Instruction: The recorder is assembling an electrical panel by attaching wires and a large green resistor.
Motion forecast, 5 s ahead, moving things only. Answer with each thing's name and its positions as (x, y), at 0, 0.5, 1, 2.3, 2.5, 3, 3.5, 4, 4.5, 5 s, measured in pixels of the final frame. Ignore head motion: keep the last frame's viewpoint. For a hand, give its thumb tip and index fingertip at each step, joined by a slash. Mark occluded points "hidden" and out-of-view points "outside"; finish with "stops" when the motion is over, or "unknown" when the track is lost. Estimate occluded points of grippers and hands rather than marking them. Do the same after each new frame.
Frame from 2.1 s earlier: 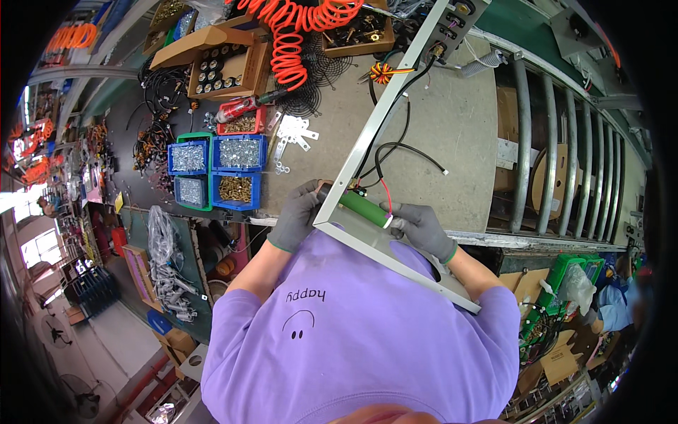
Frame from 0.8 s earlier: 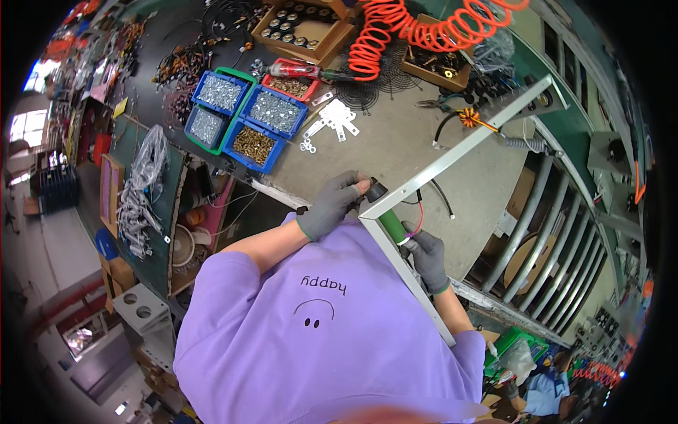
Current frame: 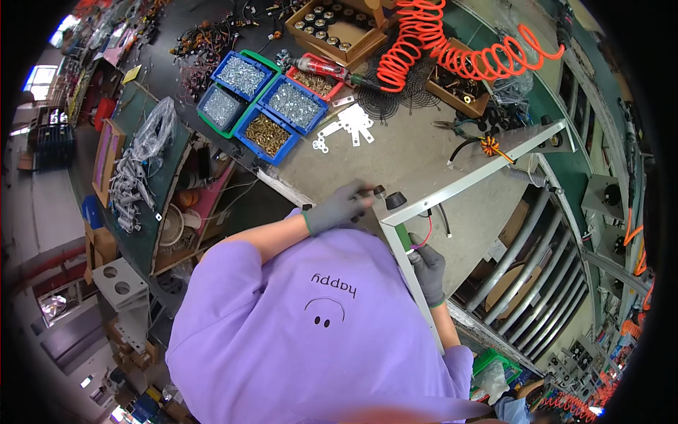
grey metal panel chassis: (445, 191) (446, 192) (454, 194) (451, 203) (433, 196) (403, 166) (407, 170) (423, 184) (432, 189) (432, 189)
left hand: (371, 201)/(372, 189) (378, 198)/(379, 182) (373, 199)/(375, 179) (380, 203)/(380, 199) (375, 195)/(383, 191) (367, 203)/(379, 185) (366, 200)/(378, 187) (375, 204)/(376, 197) (363, 88)/(363, 70) (365, 72)/(371, 59)
right hand: (408, 251)/(410, 234) (410, 250)/(413, 234) (414, 250)/(416, 235) (415, 254)/(416, 239) (406, 254)/(407, 239) (402, 253)/(403, 233) (403, 252)/(403, 235) (404, 251)/(403, 235) (409, 255)/(411, 237) (467, 254)/(465, 235)

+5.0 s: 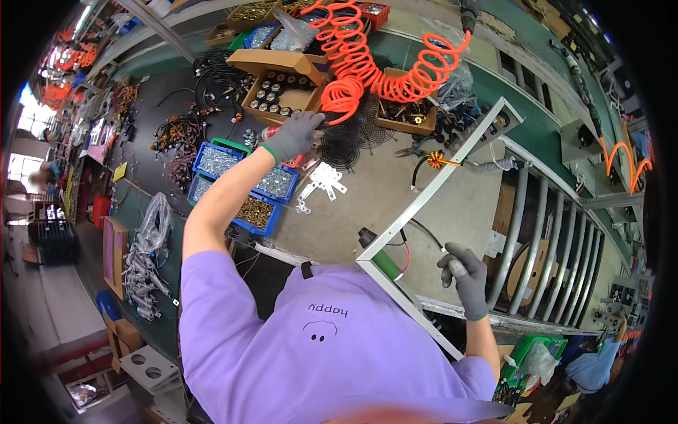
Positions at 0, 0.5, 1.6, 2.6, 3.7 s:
grey metal panel chassis: (416, 207) (416, 207) (362, 205) (399, 217) (399, 217)
large green resistor: (386, 265) (386, 265) (386, 265) hidden (370, 272)
red pneumatic screwdriver: (291, 131) (407, 242) (428, 304) (432, 297) (422, 305)
orange coiled air hose: (350, 79) (501, 221) (432, 214) (435, 229) (433, 234)
left hand: (320, 134)/(321, 119) (460, 331)/(473, 325) (332, 235)/(335, 220) (391, 283)/(410, 275) (368, 271)/(380, 263)
right hand: (452, 262)/(447, 246) (448, 237)/(395, 220) (432, 325)/(421, 300) (426, 319)/(417, 298) (431, 323)/(429, 318)

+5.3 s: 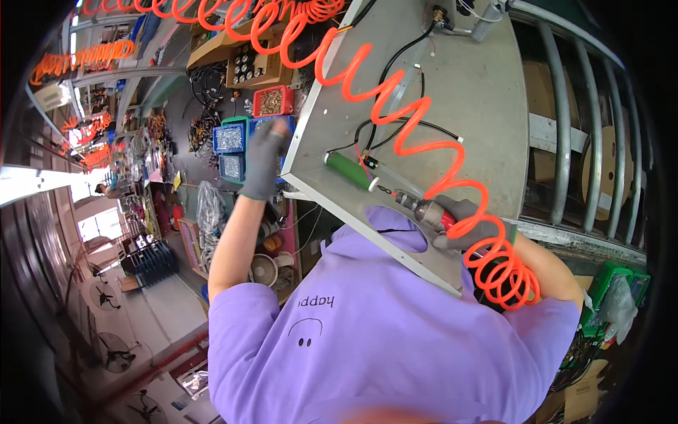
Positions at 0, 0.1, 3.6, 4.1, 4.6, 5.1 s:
red pneumatic screwdriver: (434, 215) (435, 214) (437, 214) (458, 155) stops
orange coiled air hose: (392, 106) (389, 105) (395, 106) (393, 92) stops
left hand: (281, 124)/(288, 120) (297, 138)/(305, 134) unknown
right hand: (439, 244)/(430, 217) (440, 244)/(431, 216) (431, 220)/(428, 188) (471, 156)/(472, 141) (359, 176)/(374, 174) (360, 164)/(371, 177)

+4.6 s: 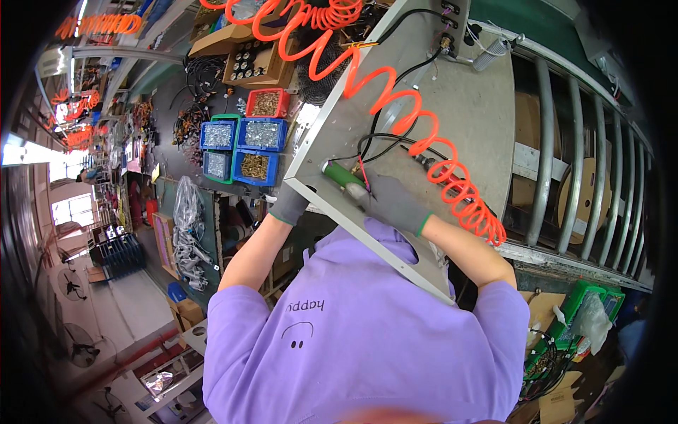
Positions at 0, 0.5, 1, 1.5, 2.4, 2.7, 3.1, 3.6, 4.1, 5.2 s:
grey metal panel chassis: hidden (345, 130) (346, 130) (365, 114) stops
right hand: (351, 188)/(364, 186) (353, 177)/(360, 189) (352, 178)/(359, 189) (351, 181)/(362, 191) (341, 189)/(359, 198) (341, 188)/(349, 193) (342, 186)/(342, 184) (344, 188)/(347, 191) (342, 186)/(352, 192) (349, 187)/(359, 193)

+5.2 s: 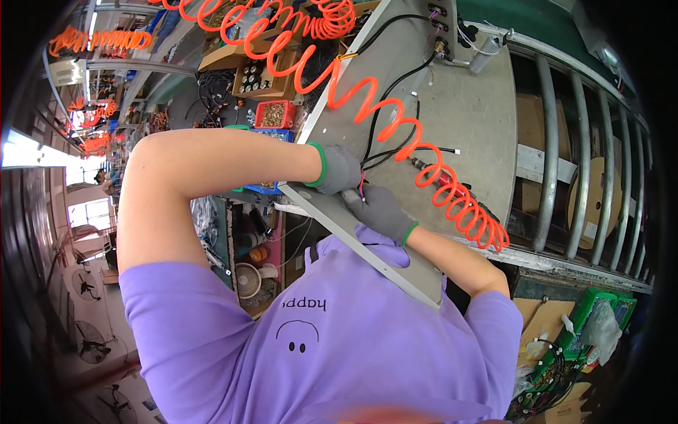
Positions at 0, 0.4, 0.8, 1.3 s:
left hand: (327, 184)/(334, 181) (327, 188)/(338, 181) (325, 185)/(342, 181) (333, 176)/(346, 170)
right hand: (347, 193)/(359, 200) (347, 191)/(356, 200) (349, 191)/(355, 198) (355, 208)/(362, 196)

